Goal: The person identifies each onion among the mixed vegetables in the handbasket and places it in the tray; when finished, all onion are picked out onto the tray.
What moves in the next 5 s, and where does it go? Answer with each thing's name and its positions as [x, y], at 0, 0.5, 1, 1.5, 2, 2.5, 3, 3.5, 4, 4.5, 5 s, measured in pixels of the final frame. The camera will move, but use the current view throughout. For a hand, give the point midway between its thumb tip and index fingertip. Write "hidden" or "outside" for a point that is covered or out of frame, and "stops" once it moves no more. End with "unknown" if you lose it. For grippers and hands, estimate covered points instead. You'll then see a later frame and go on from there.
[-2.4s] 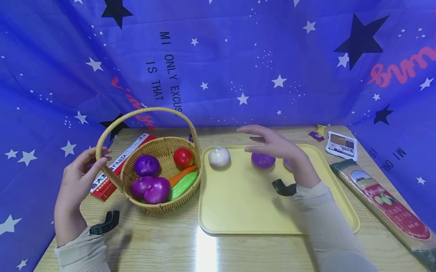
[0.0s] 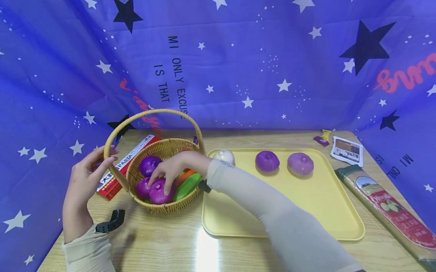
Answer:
magenta-purple onion: [161, 192] [161, 191] [165, 183] [172, 175] [179, 176] [194, 174] [208, 176] [218, 179] [222, 187] [225, 192] [226, 195]
right hand: [166, 190] [167, 190] [171, 181] [178, 174] [185, 174] [199, 173] [214, 176] [224, 178] [228, 185] [231, 190] [233, 194]

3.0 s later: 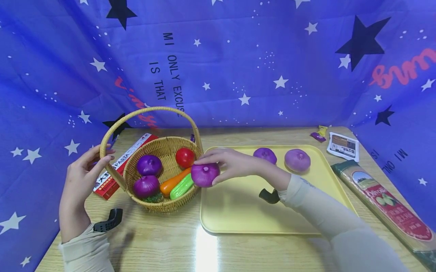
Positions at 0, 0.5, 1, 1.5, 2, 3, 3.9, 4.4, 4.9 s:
magenta-purple onion: [205, 174] [215, 177] [219, 184] [223, 189] [224, 193] [226, 197] [222, 201] stops
right hand: [211, 174] [221, 175] [226, 183] [229, 188] [230, 191] [233, 194] [236, 187] [240, 160] [219, 149]

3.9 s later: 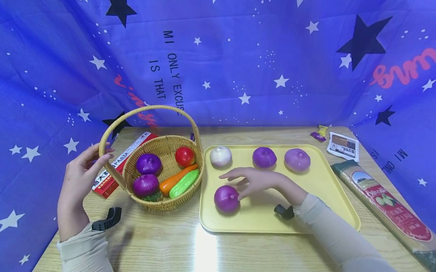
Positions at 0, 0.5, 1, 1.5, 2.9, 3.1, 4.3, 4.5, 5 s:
magenta-purple onion: [146, 186] [146, 186] [146, 186] [146, 186] [146, 186] [144, 185] [143, 183] [143, 183] [140, 177]
right hand: [236, 186] [240, 159] [218, 148] [194, 148] [152, 172] [151, 176] [150, 181] [149, 181] [147, 175]

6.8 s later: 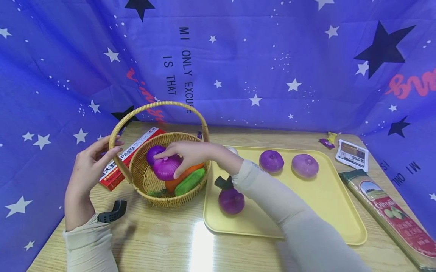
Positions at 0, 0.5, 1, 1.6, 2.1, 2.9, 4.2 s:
magenta-purple onion: [167, 166] [186, 163] [206, 161] [226, 160] [243, 161] [264, 174] [273, 192]
right hand: [174, 167] [191, 163] [211, 163] [230, 164] [249, 165] [269, 176] [279, 191]

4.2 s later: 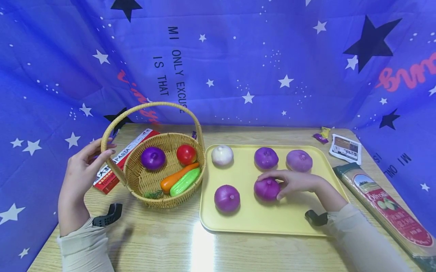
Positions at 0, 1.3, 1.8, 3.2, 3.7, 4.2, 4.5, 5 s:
right hand: [273, 187] [278, 183] [287, 169] [251, 142] [212, 145] [184, 142] [171, 142] [158, 148]

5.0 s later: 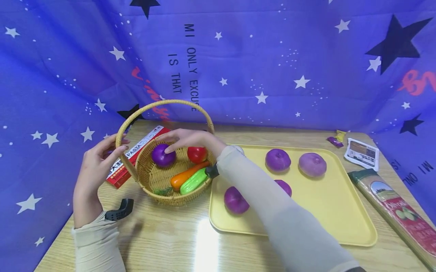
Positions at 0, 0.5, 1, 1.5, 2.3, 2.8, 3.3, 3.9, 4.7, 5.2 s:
dark violet onion: [163, 156] [163, 155] [163, 156] [162, 162] [161, 158] [162, 151] [171, 153] [187, 153] [239, 147] [263, 147]
right hand: [170, 145] [168, 147] [168, 150] [167, 159] [166, 154] [168, 147] [176, 151] [193, 150] [245, 145] [270, 145]

